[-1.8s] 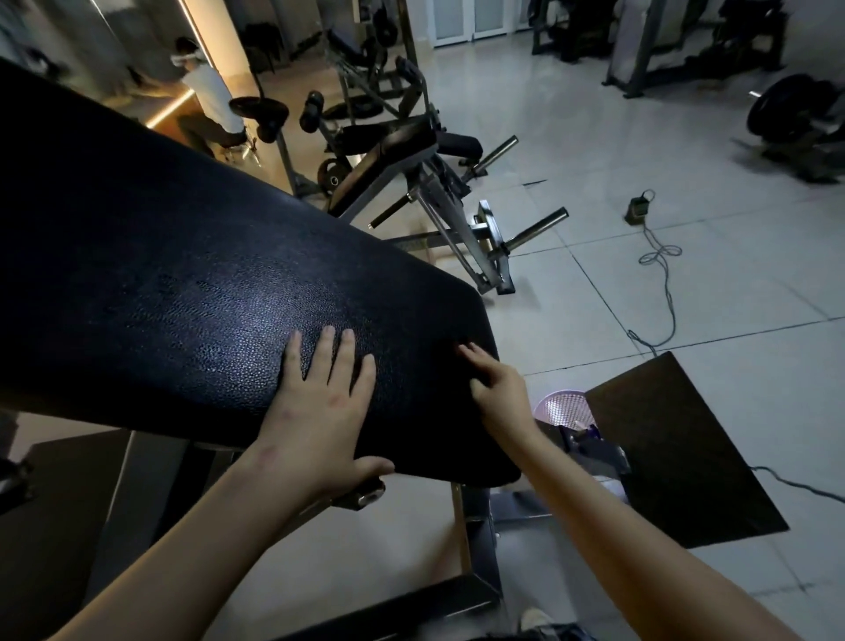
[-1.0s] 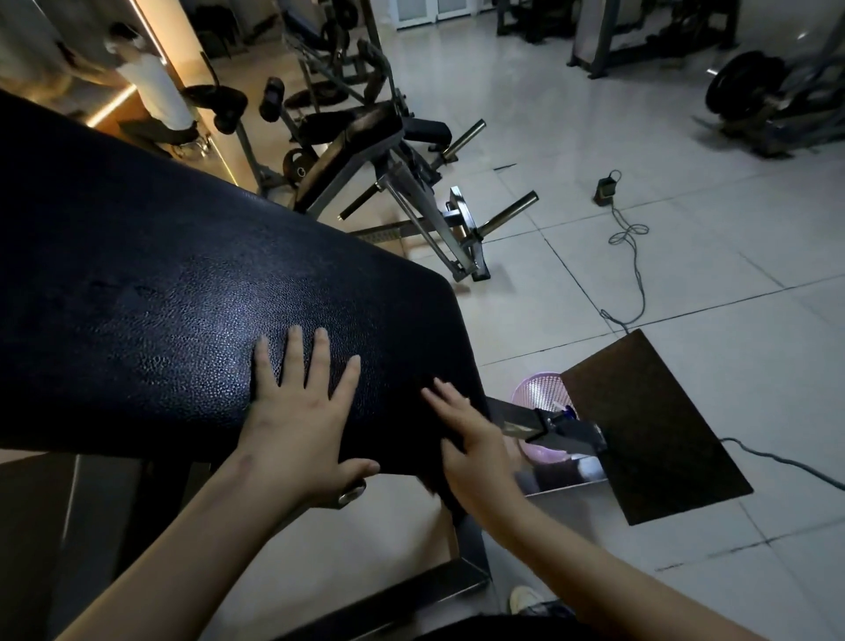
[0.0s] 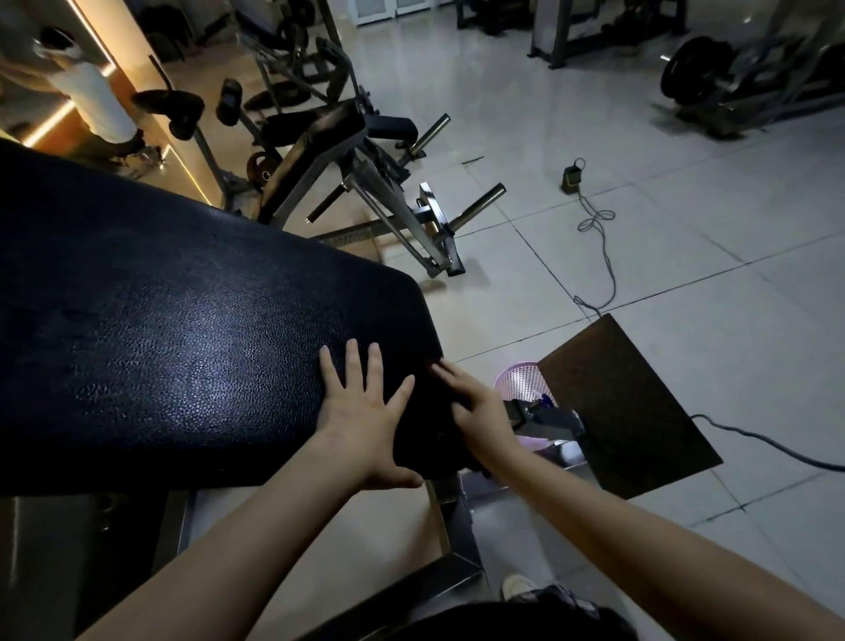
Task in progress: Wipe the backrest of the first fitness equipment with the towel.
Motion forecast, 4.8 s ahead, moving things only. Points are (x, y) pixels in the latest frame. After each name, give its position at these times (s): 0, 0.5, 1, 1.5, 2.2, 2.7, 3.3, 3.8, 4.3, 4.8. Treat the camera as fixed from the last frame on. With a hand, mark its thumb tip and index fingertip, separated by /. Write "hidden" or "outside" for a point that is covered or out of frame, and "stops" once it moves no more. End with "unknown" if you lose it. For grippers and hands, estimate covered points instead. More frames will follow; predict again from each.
dark brown towel: (446, 410) (456, 489) (374, 493) (342, 444) (234, 429) (292, 379) (256, 348) (278, 288) (96, 415) (115, 346)
left hand: (421, 467)/(411, 362) (423, 471)/(399, 358) (337, 476)/(350, 362) (224, 467)/(207, 333) (209, 468)/(188, 334) (162, 481)/(175, 330) (93, 486)/(90, 314) (101, 475)/(84, 311) outside outside
right hand: (453, 408)/(431, 365) (452, 472)/(434, 427) (362, 466)/(345, 425) (350, 433)/(329, 383) (251, 431)/(221, 376) (305, 390)/(277, 341) (264, 356)/(237, 310) (277, 285)/(258, 253) (116, 396)/(69, 375) (138, 350)/(78, 306)

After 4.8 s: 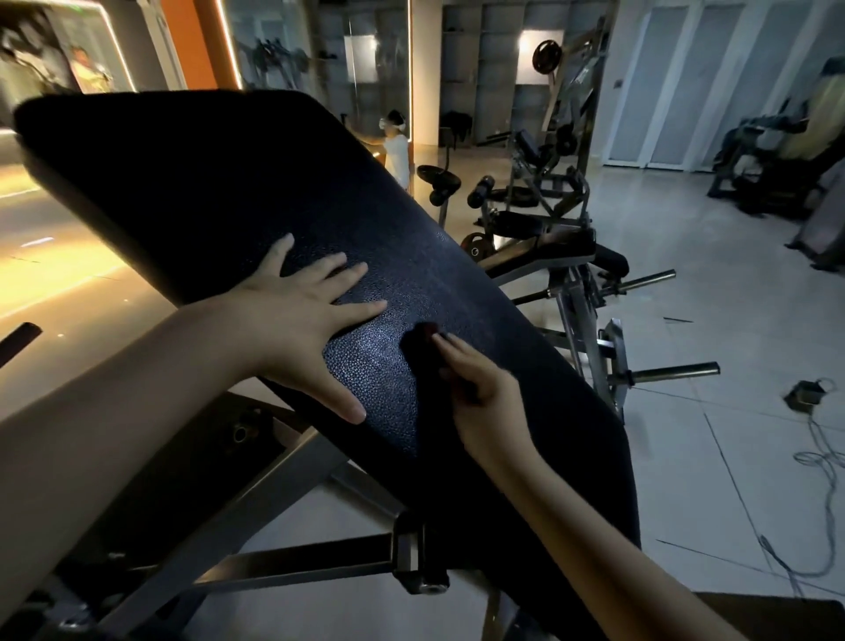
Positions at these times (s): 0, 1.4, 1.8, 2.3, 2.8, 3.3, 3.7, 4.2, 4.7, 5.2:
dark brown towel: (433, 377) (332, 256) (209, 223) (131, 193) (87, 215) (94, 192) (150, 200) (157, 256) (144, 231) (174, 261)
left hand: (364, 414)/(387, 295) (299, 148)/(289, 121) (176, 86)/(154, 50) (14, 41)/outside outside (26, 93)/outside (80, 114)/outside (161, 196)/(20, 153) (129, 168)/outside (154, 190)/(29, 177)
right hand: (444, 388)/(429, 338) (315, 192)/(334, 116) (214, 141)/(220, 130) (71, 48)/(87, 34) (61, 77)/(71, 77) (99, 126)/(110, 102) (156, 133)/(93, 96) (148, 148)/(99, 119) (122, 151)/(76, 98) (133, 143)/(75, 98)

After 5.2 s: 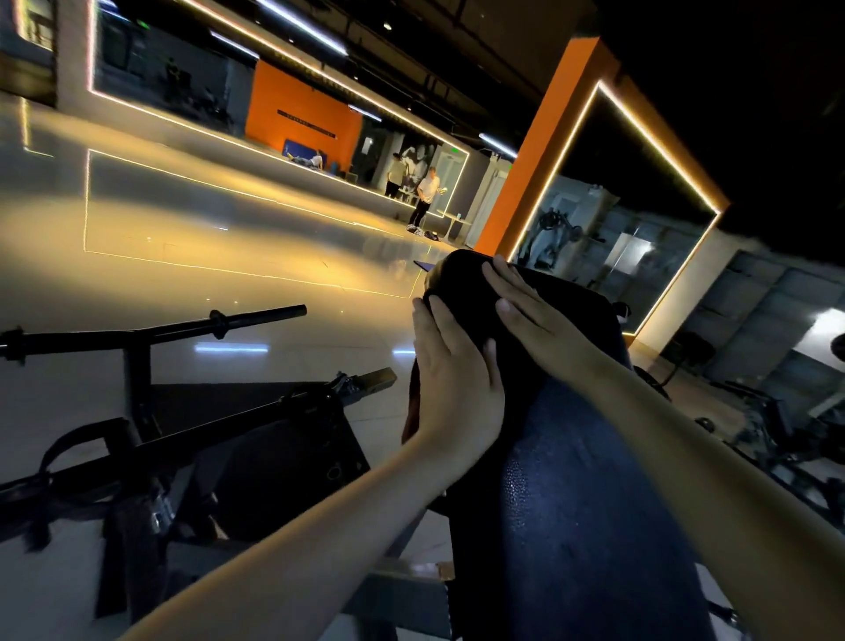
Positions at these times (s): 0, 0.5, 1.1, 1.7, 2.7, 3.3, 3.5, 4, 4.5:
dark brown towel: (462, 383) (462, 429) (457, 378) (463, 391) (462, 387) (477, 490) (485, 553) (472, 574) outside
left hand: (489, 336)/(431, 291) (506, 423)/(459, 344) (484, 342)/(425, 291) (500, 374)/(420, 318) (496, 360)/(432, 307) (499, 522)/(474, 447) (534, 573)/(479, 483) (503, 611)/(498, 533) outside
right hand: (496, 301)/(486, 263) (487, 308)/(484, 263) (506, 351)/(498, 311) (507, 380)/(500, 336) (508, 410)/(504, 358) (519, 457)/(508, 401) (526, 488)/(511, 424) (554, 529)/(536, 463) outside/(580, 640)

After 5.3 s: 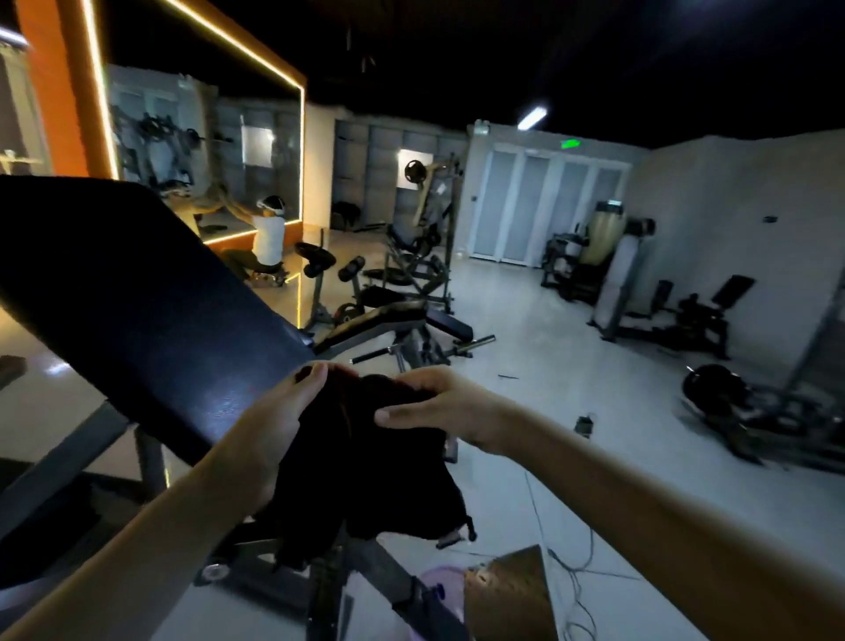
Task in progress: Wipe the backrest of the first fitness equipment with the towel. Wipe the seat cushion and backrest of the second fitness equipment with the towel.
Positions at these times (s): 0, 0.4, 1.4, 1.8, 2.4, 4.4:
dark brown towel: (370, 463) (553, 434) outside (768, 334) (687, 288) (475, 256)
left hand: (327, 364)/(356, 375) (504, 370)/(523, 374) (805, 386)/(818, 374) (726, 316)/(741, 316) (668, 261)/(667, 267) unknown
right hand: (376, 416)/(382, 418) (563, 388)/(551, 382) outside (800, 312)/(798, 310) (699, 275)/(704, 271) (472, 241)/(470, 241)

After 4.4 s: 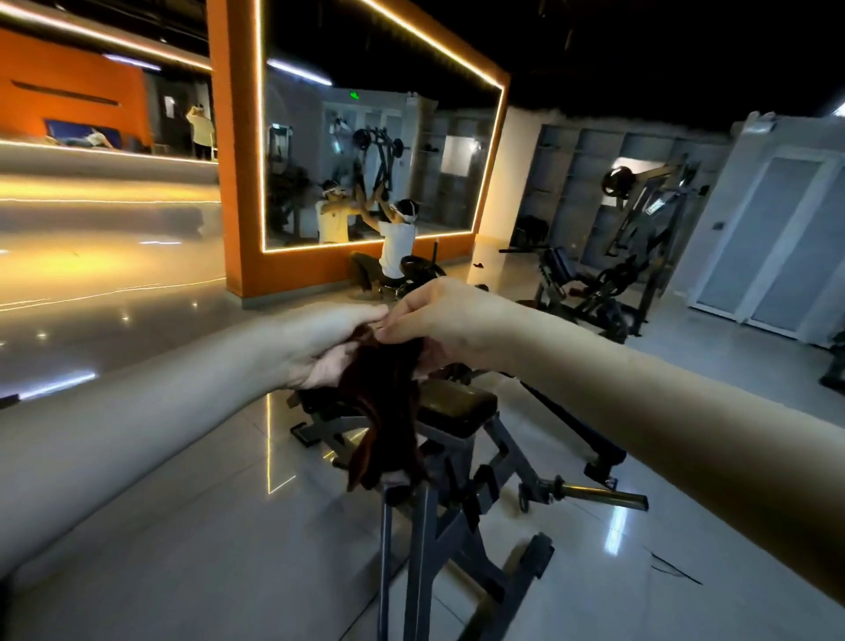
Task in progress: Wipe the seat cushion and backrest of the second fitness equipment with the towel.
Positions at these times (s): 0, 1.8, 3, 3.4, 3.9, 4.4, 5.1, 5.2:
dark brown towel: (383, 403) (390, 327) (452, 395) (459, 402) (467, 398) (470, 392) (463, 393) (462, 402)
right hand: (382, 339)/(382, 339) (412, 327)/(411, 324) (435, 395)/(462, 389) (447, 395)/(466, 395) (455, 396)/(468, 396) (459, 391)/(469, 386) (450, 392)/(459, 387) (445, 402)/(455, 401)

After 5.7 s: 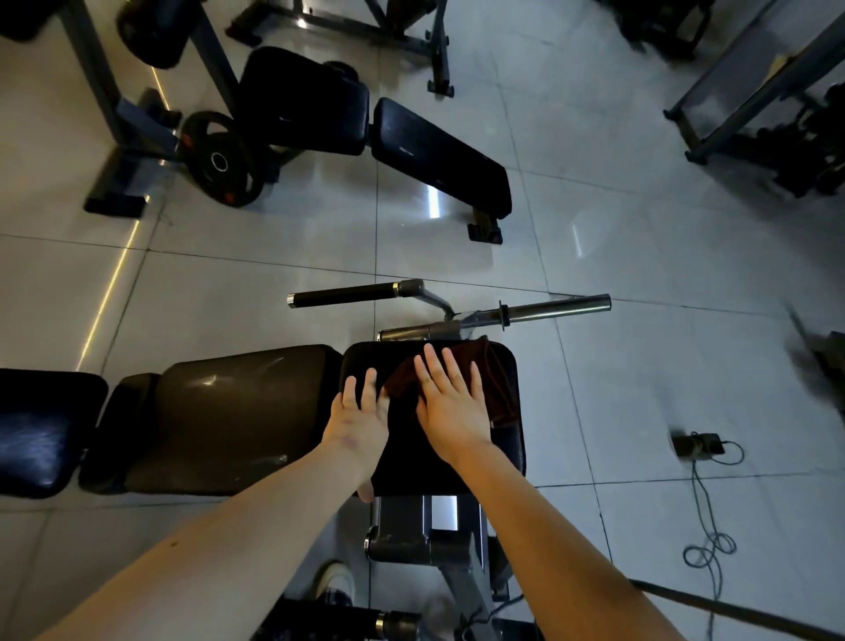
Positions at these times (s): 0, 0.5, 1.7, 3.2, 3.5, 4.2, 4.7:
dark brown towel: (456, 383) (465, 407) hidden hidden hidden hidden hidden
left hand: (366, 450)/(385, 376) (436, 413)/(421, 408) unknown
right hand: (419, 389)/(420, 349) (443, 405)/(434, 382) unknown

